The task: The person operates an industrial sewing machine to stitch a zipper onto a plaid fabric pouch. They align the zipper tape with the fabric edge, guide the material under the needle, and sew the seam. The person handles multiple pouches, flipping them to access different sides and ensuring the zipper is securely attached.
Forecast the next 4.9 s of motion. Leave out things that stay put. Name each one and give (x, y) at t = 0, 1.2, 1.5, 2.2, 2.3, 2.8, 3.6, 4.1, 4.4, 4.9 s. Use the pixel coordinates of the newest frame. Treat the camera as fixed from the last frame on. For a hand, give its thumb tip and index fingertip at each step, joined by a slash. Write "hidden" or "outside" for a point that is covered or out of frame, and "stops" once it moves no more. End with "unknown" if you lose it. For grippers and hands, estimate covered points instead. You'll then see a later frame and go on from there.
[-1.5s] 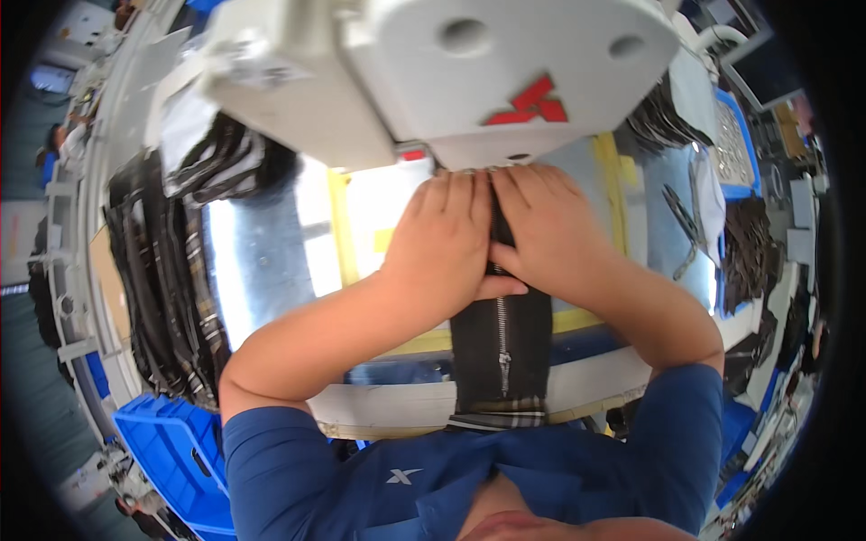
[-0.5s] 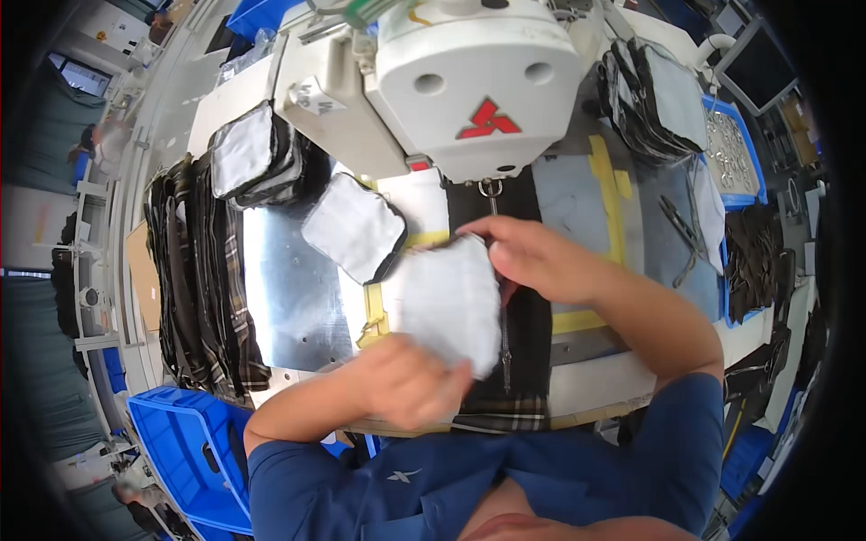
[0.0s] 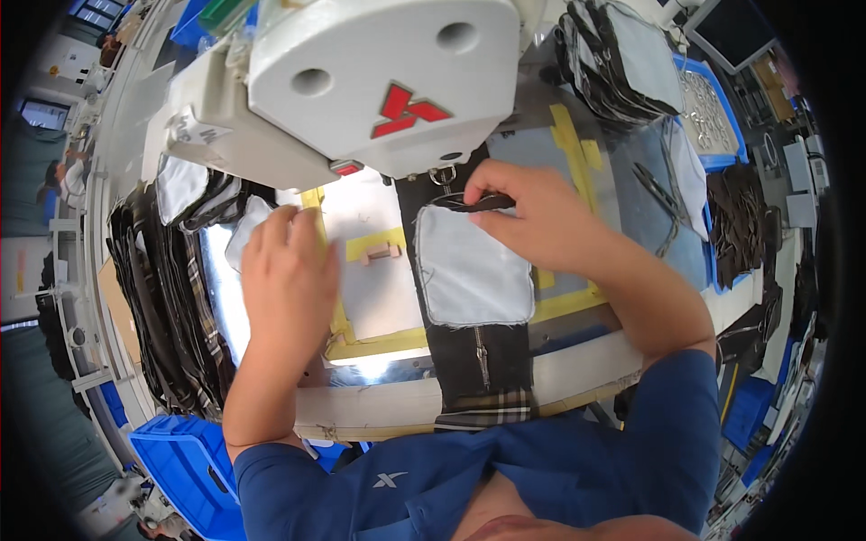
white-lined black pocket pouch: (474, 264) (458, 283) (458, 283) (458, 285) (458, 285) (458, 286) (456, 244) (438, 229) (429, 221) (450, 227)
white-lined black pocket pouch: (250, 233) (267, 245) stops
left hand: (332, 248)/(317, 209) (441, 238)/(438, 224) (440, 236)/(439, 224) (441, 237)/(440, 225) (440, 237)/(439, 226) (440, 237)/(439, 226) (409, 189)/(392, 189) (399, 178)/(392, 160) (398, 172)/(394, 154) (409, 175)/(395, 159)
right hand: (479, 219)/(478, 198) (469, 234)/(474, 225) (470, 235)/(475, 226) (465, 229)/(465, 222) (466, 228)/(466, 222) (468, 228)/(470, 223) (457, 171)/(468, 171) (456, 156)/(467, 154) (455, 153)/(464, 152) (452, 151)/(465, 145)

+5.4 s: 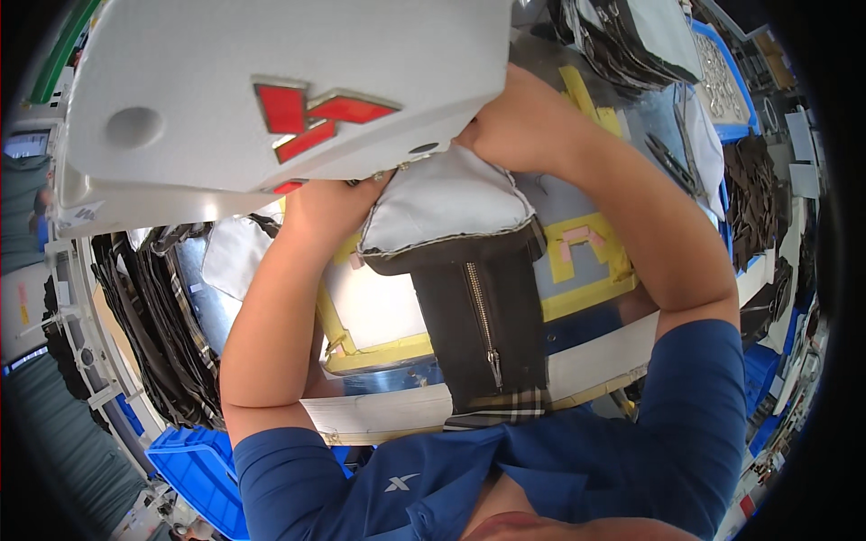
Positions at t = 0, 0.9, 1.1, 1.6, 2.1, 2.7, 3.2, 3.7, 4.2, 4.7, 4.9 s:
white-lined black pocket pouch: (449, 208) (470, 203) (468, 204) (467, 209) (480, 213) (474, 205) (450, 201) (453, 200) (451, 204) (461, 200) (462, 201)
left hand: (392, 161)/(378, 137) (396, 165)/(382, 139) (393, 172)/(377, 152) (417, 285)/(414, 226) (437, 281)/(478, 201) (436, 279)/(465, 205) (423, 278)/(434, 226) (419, 285)/(439, 215) (422, 288)/(439, 216) (438, 290)/(480, 220) (443, 289)/(481, 220)
right hand: (454, 122)/(465, 117) (463, 124)/(477, 121) (461, 127)/(469, 124) (468, 127)/(458, 114) (472, 126)/(455, 110) (464, 131)/(447, 107) (457, 142)/(437, 117) (453, 145)/(439, 116) (449, 142)/(423, 116) (472, 123)/(483, 122) (471, 126)/(483, 125)

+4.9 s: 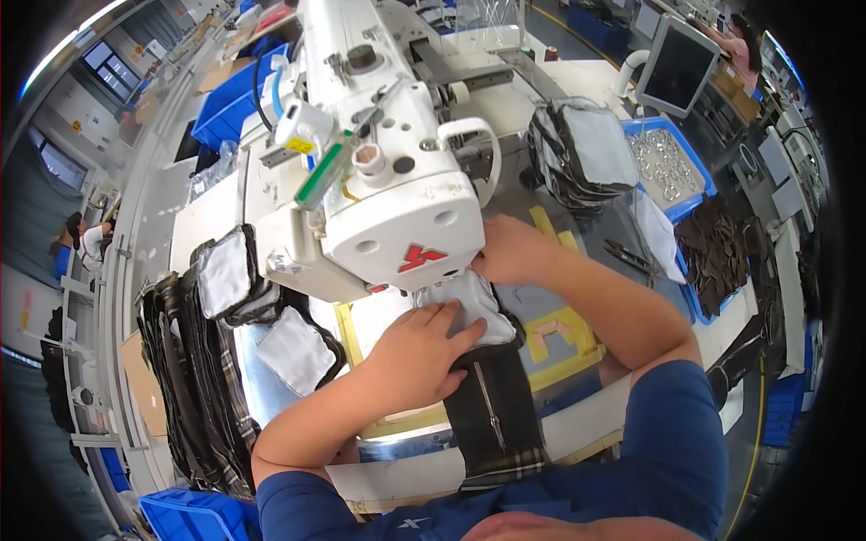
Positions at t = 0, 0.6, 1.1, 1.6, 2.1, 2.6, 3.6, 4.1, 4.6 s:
black and plaid zipper panel: (487, 383) (510, 386) (403, 437) (551, 487) (419, 345) (452, 347) (515, 356) (489, 368) (479, 366)
white-lined black pocket pouch: (470, 311) (485, 305) (238, 393) (414, 527) (483, 506) (488, 480) (493, 475) (499, 472) (506, 470)
left hand: (457, 374)/(483, 321) (481, 354)/(475, 332) (170, 381)/(147, 376) (490, 504)/(494, 479) (390, 380)/(355, 310) (437, 322)/(434, 288) (480, 409)/(495, 386) (471, 414)/(464, 414) (458, 435)/(490, 437)
right hand: (475, 256)/(483, 255) (496, 266)/(504, 258) (507, 448)/(507, 432) (607, 461)/(542, 447) (492, 462)/(463, 437) (495, 425)/(476, 397) (515, 438)/(494, 378) (489, 399)/(476, 352) (492, 416)/(477, 372)

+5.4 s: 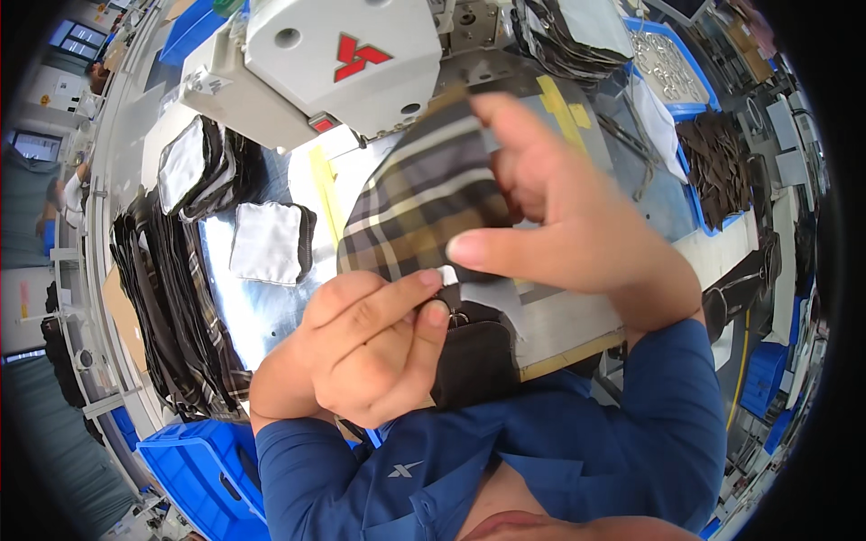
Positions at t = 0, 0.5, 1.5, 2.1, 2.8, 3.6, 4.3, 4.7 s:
black and plaid zipper panel: (426, 216) (425, 264) (424, 270) (427, 280) (434, 276) (422, 265) (429, 249) (429, 251)
white-lined black pocket pouch: (474, 362) (475, 372) (464, 373) (457, 388) (453, 386) (454, 391) (453, 372) (453, 384)
left hand: (425, 297)/(429, 322) (432, 330)/(436, 352) (427, 343)/(433, 346) (403, 367)/(406, 323) (411, 328)/(411, 325) (435, 340)/(425, 339) (439, 314)/(428, 282) (439, 338)/(453, 309)
right hand: (461, 261)/(430, 134) (490, 261)/(462, 252) (476, 319)/(466, 305) (481, 321)/(475, 319) (484, 321)/(474, 317) (487, 327)/(472, 323) (465, 295)/(458, 283) (477, 338)/(471, 344)

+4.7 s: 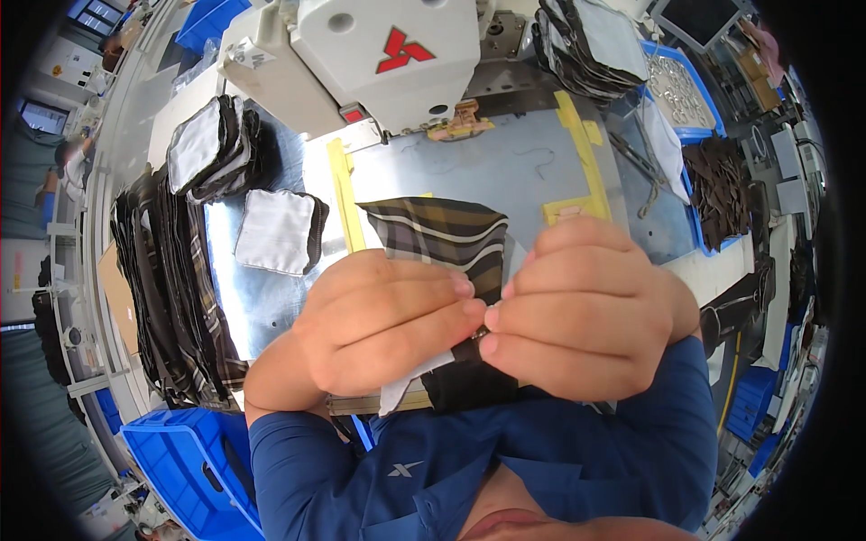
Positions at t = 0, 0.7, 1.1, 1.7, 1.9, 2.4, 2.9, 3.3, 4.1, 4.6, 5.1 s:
black and plaid zipper panel: (453, 246) (466, 252) (482, 279) (483, 252) (485, 253) (491, 245) (491, 255) (494, 254) (492, 250) (490, 256) (486, 241)
white-lined black pocket pouch: (470, 377) (470, 374) (484, 384) (503, 377) (506, 374) (517, 356) stops
left hand: (455, 334)/(473, 304) (462, 305)/(481, 278) (479, 212)/(476, 192) (473, 201)/(430, 146) (480, 234)/(465, 158) (487, 240)/(467, 161) (484, 245)/(467, 162) (487, 247)/(468, 162) (485, 246)/(468, 165) (477, 247)/(465, 164) (472, 244)/(466, 163)
right hand: (494, 333)/(492, 337) (501, 319)/(497, 311) (496, 219)/(487, 184) (477, 155)/(496, 156) (478, 153)/(497, 154) (491, 158)/(501, 139) (483, 219)/(477, 165) (482, 218)/(477, 170) (482, 212)/(477, 165) (479, 211)/(481, 172) (682, 150)/(684, 143)

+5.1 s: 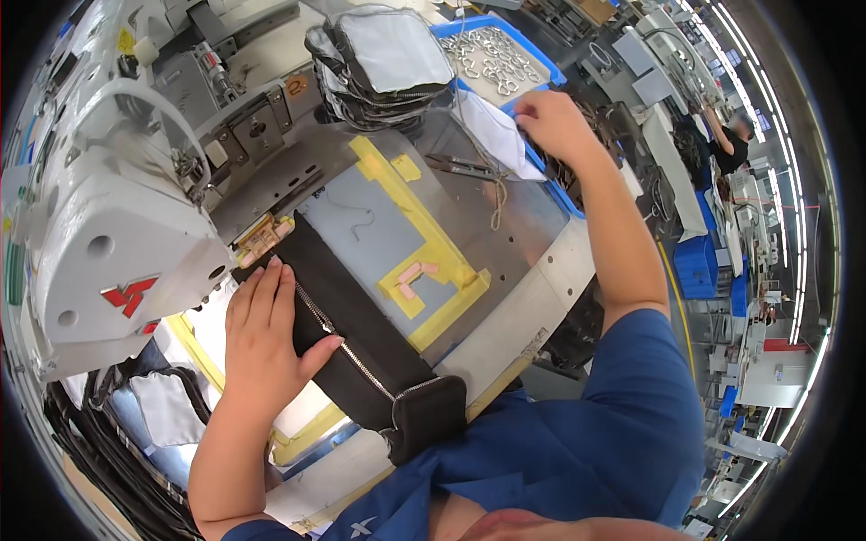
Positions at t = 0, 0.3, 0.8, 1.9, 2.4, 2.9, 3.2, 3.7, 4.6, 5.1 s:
small dark fabric tab: hidden (527, 118) (292, 225) (277, 252) (278, 253) hidden hidden hidden hidden hidden
left hand: (331, 341)/(284, 272) (332, 341)/(286, 270) (345, 345)/(312, 289) (339, 341)/(284, 275) (337, 341)/(286, 274) (347, 346)/(317, 289) (350, 350)/(335, 298) (349, 348)/(335, 298) (319, 328)/(282, 279) (317, 321)/(279, 279)
right hand: (514, 120)/(515, 111) (529, 128)/(535, 118) (313, 220)/(305, 210) (322, 285)/(298, 273) (323, 283)/(301, 271) (314, 268)/(293, 258) (308, 265)/(301, 260) (305, 265)/(296, 259) (310, 273)/(301, 264) (308, 272)/(293, 260)

